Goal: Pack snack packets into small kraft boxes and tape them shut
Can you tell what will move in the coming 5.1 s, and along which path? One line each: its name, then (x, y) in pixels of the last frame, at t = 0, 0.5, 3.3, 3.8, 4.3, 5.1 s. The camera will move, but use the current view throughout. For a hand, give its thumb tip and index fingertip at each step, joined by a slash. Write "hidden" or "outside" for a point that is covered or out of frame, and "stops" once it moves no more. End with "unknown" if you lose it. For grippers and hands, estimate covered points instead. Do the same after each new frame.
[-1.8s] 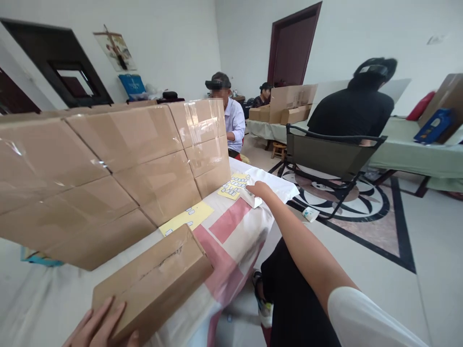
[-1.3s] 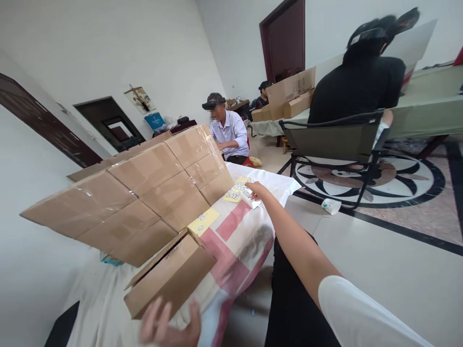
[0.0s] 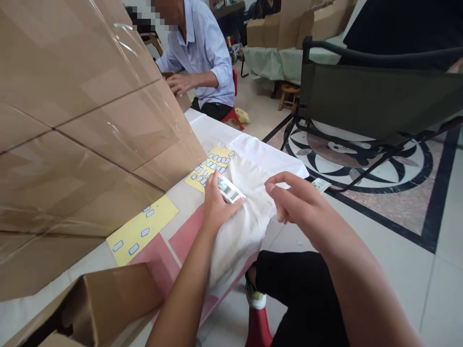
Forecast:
strip of clear tape: hidden (341, 337) (275, 240) hidden hidden hidden
left hand: (241, 198)/(217, 169) (241, 198)/(219, 170) (234, 194)/(216, 178) (235, 194)/(217, 176) unknown
right hand: (262, 183)/(264, 192) (400, 323)/(368, 302) (299, 263)/(311, 271) (350, 331)/(377, 343) unknown

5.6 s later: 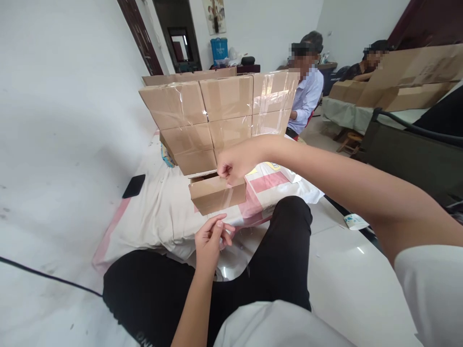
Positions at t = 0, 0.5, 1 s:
strip of clear tape: (228, 200) (215, 188) (218, 189)
left hand: (221, 219)/(226, 218) (212, 212)/(213, 215) (222, 209)/(223, 211)
right hand: (227, 185)/(236, 173) (214, 169)/(223, 160) (201, 174)/(215, 173)

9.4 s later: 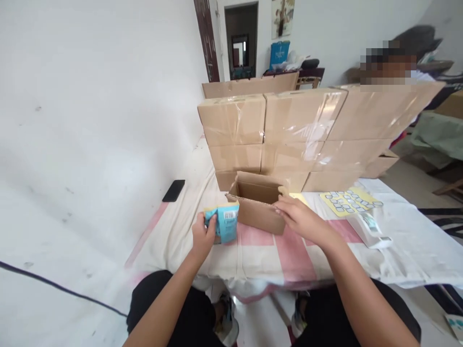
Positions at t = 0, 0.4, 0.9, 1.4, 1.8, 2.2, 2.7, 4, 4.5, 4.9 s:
small kraft box: (259, 202) (263, 210) (263, 210) (262, 229) (268, 233) (265, 231) (259, 225) (252, 232) (257, 233) (257, 233)
cartoon-printed snack packet: (223, 223) (217, 238) (206, 266) (265, 180) (280, 173) (276, 185) (256, 220) hidden hidden hidden
right hand: (278, 209)/(274, 216) (282, 245)/(275, 235) (236, 290)/(225, 284) (275, 225)/(270, 204) (288, 202)/(283, 189) (293, 213)/(290, 203) (280, 228)/(269, 216) (280, 220)/(269, 204) (216, 286)/(209, 254) (207, 267)/(210, 256)

